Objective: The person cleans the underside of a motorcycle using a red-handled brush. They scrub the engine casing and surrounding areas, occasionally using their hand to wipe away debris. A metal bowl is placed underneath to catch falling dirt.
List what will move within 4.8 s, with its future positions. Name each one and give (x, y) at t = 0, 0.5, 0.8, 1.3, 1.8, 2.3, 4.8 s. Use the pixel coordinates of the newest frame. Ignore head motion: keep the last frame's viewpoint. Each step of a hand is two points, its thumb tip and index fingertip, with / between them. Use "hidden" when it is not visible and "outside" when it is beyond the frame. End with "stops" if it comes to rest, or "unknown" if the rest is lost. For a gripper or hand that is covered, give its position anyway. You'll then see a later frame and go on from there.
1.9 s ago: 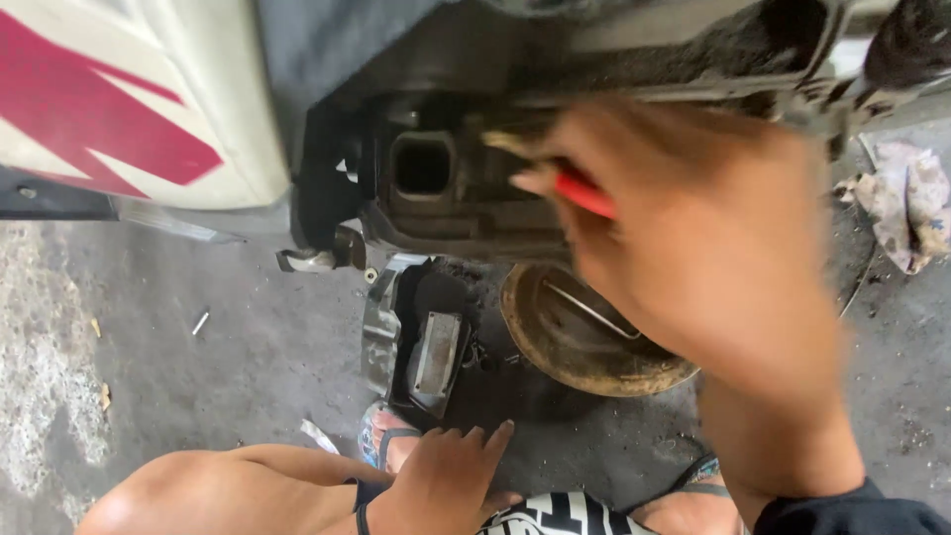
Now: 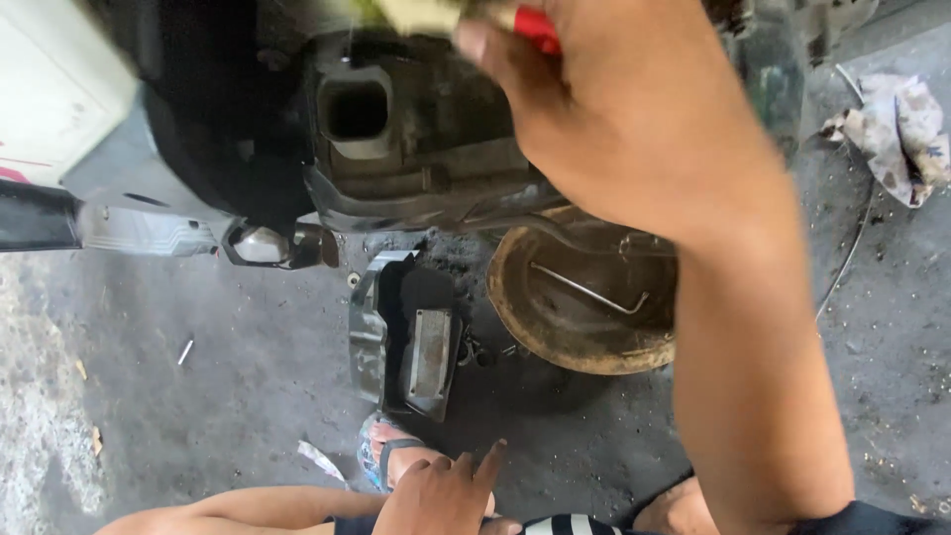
red-handled paintbrush: (453, 15) outside outside outside (386, 37) (346, 42) (496, 31)
right hand: (486, 41)/(502, 57) outside/(442, 15) (475, 34)/outside (429, 12)/outside (398, 47)/(378, 5) (322, 66)/(325, 22) (567, 49)/(476, 2)

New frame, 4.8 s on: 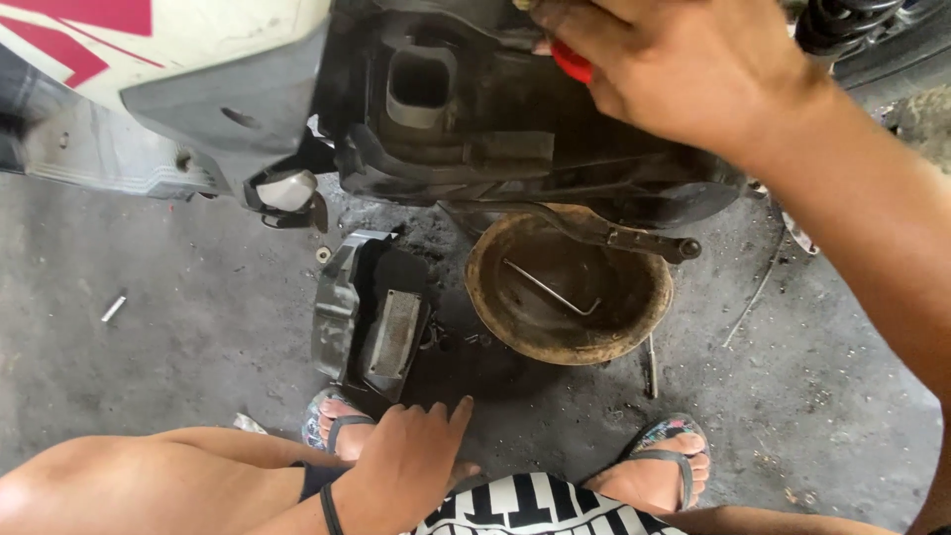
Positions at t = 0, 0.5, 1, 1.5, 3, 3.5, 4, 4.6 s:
red-handled paintbrush: (547, 30) (564, 59) (696, 86) (673, 96) (604, 54) (553, 48) (647, 44) (711, 26)
right hand: (598, 57)/(538, 3) (570, 76)/(560, 39) (752, 98)/(678, 65) (675, 103)/(693, 124) (609, 67)/(607, 35) (565, 51)/(559, 26) (655, 73)/(638, 32) (734, 37)/(747, 2)

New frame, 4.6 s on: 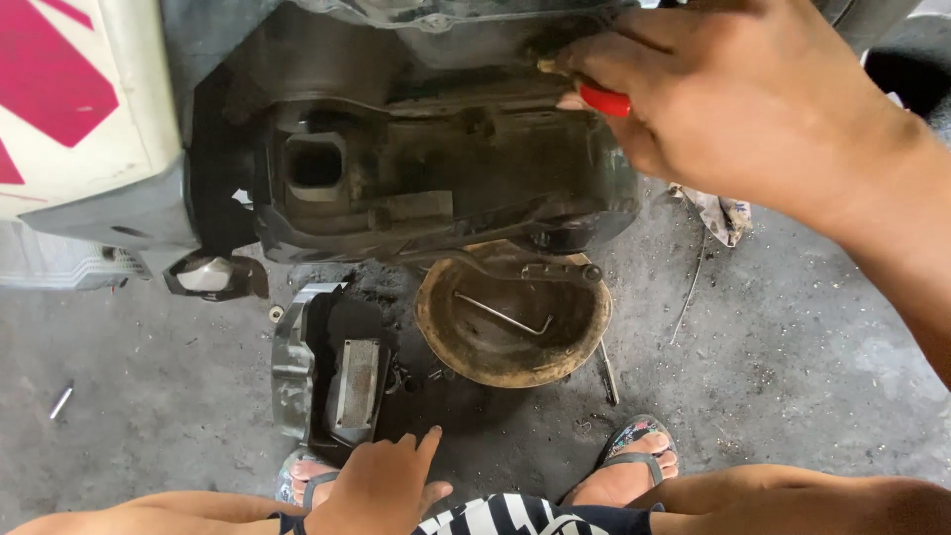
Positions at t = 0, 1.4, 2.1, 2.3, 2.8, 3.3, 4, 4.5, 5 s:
red-handled paintbrush: (569, 77) (631, 116) (703, 172) (519, 164) (696, 141) (577, 138) (731, 174) (735, 236) (756, 190)
left hand: (445, 487)/(438, 432) (453, 479)/(447, 421) (451, 484)/(443, 429) (459, 477)/(452, 420) (444, 491)/(437, 435) (439, 485)/(431, 427) (432, 495)/(420, 432) (444, 471)/(426, 421) (463, 439)/(441, 401)
right hand: (589, 84)/(593, 55) (715, 108)/(670, 108) (822, 148)/(668, 184) (616, 151)/(523, 143) (752, 174)/(726, 141) (676, 132)/(622, 133) (766, 184)/(746, 170) (732, 256)/(731, 230) (770, 181)/(756, 209)

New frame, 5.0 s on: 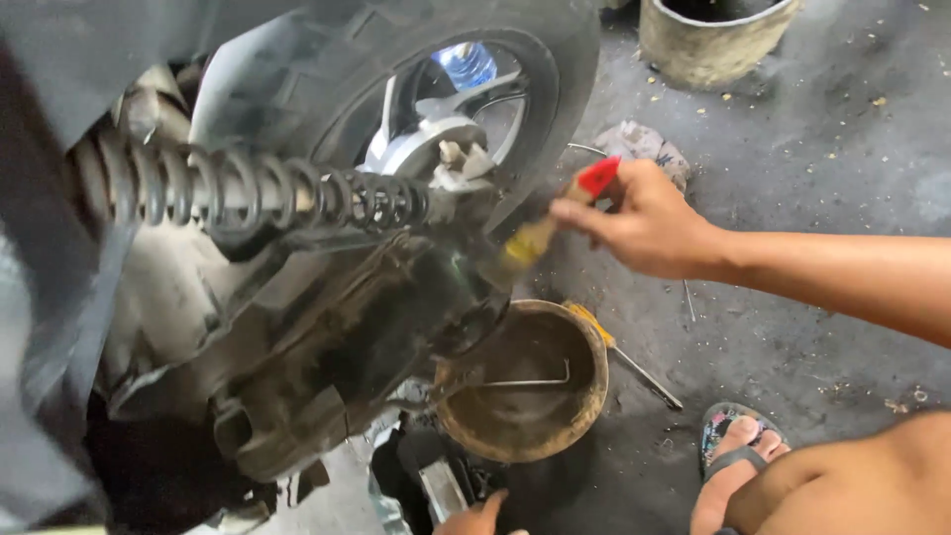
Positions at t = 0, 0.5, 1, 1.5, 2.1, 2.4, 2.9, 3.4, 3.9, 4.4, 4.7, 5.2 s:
red-handled paintbrush: (550, 223) (504, 206) (462, 251) (459, 247) (399, 281) (376, 325) (360, 314) (352, 330) (319, 337) (332, 327) (335, 320) (314, 322)
left hand: (535, 525)/(512, 490) (542, 512)/(515, 478) (535, 534)/(514, 484) outside/(509, 493) outside/(507, 504) outside/(506, 502) outside outside/(540, 527) outside/(538, 529) outside/(550, 522) outside/(551, 520) outside/(554, 514)
right hand: (552, 211)/(565, 234) (520, 176)/(513, 196) (476, 263)/(475, 246) (471, 262)/(486, 248) (415, 285)/(384, 274) (390, 328)/(368, 326) (363, 318)/(358, 318) (351, 350)/(356, 342) (335, 344)/(324, 354) (359, 335)/(334, 341) (356, 334)/(336, 335) (324, 322)/(312, 326)

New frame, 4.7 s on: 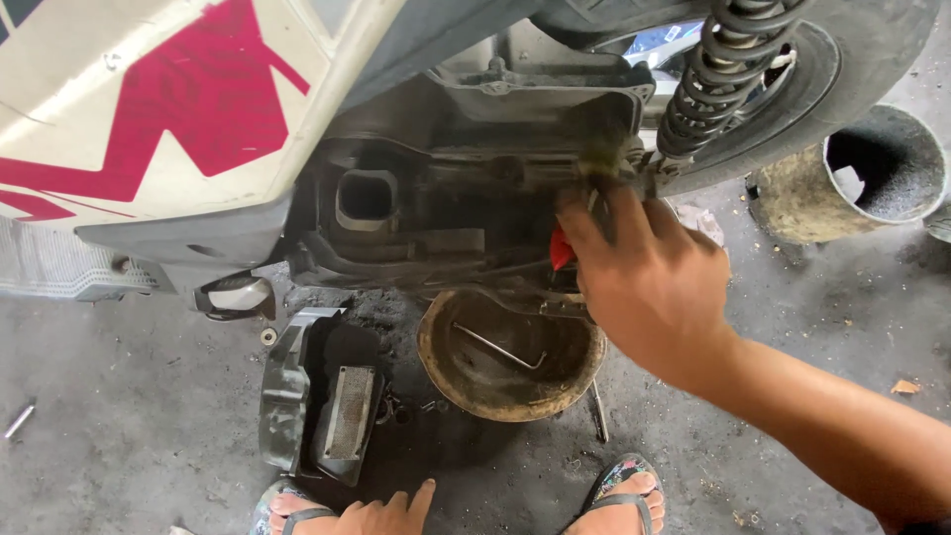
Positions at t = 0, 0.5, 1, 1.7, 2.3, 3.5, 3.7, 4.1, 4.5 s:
red-handled paintbrush: (584, 186) (577, 172) (574, 173) (582, 184) (505, 176) (463, 147) (478, 134) (441, 127) (455, 157)
left hand: (407, 523)/(429, 482) (412, 525)/(433, 479) outside/(434, 477) outside/(441, 471) outside/(444, 472) outside/(436, 483) outside/(433, 483) outside/(437, 482) outside/(441, 495)
right hand: (593, 213)/(566, 199) (587, 179)/(571, 174) (586, 189)/(569, 186) (587, 190)/(564, 187) (500, 173)/(493, 165) (484, 133)/(444, 116) (520, 157)/(479, 119) (471, 146)/(450, 144) (495, 146)/(487, 161)

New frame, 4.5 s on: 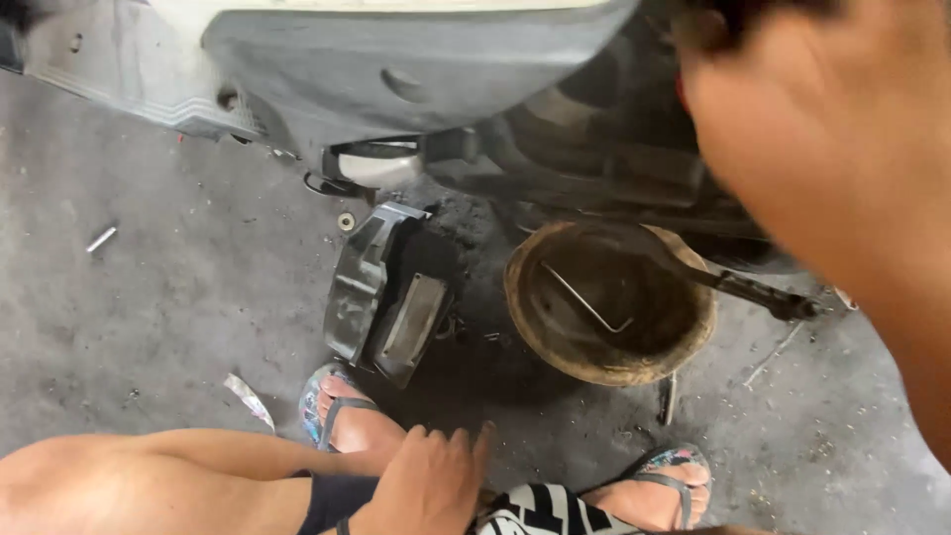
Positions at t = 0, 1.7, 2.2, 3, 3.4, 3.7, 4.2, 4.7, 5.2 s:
red-handled paintbrush: (689, 52) hidden (890, 118) (933, 142) outside (905, 130) outside (937, 146) outside
left hand: (469, 474)/(492, 427) (471, 472)/(488, 432) (460, 478)/(485, 435) (453, 463)/(485, 432) (462, 450)/(490, 423) (452, 439)/(483, 420) (460, 448)/(488, 420) (498, 462)/(486, 420) (487, 465)/(482, 416)
right hand: (763, 46)/(735, 68) (516, 398)/(506, 404) (921, 256)/(886, 169) (891, 187)/(920, 176) (944, 185)/(935, 161) (908, 217)/(892, 167) (943, 212)/(934, 166) (936, 224)/(905, 183) outside/(947, 136)

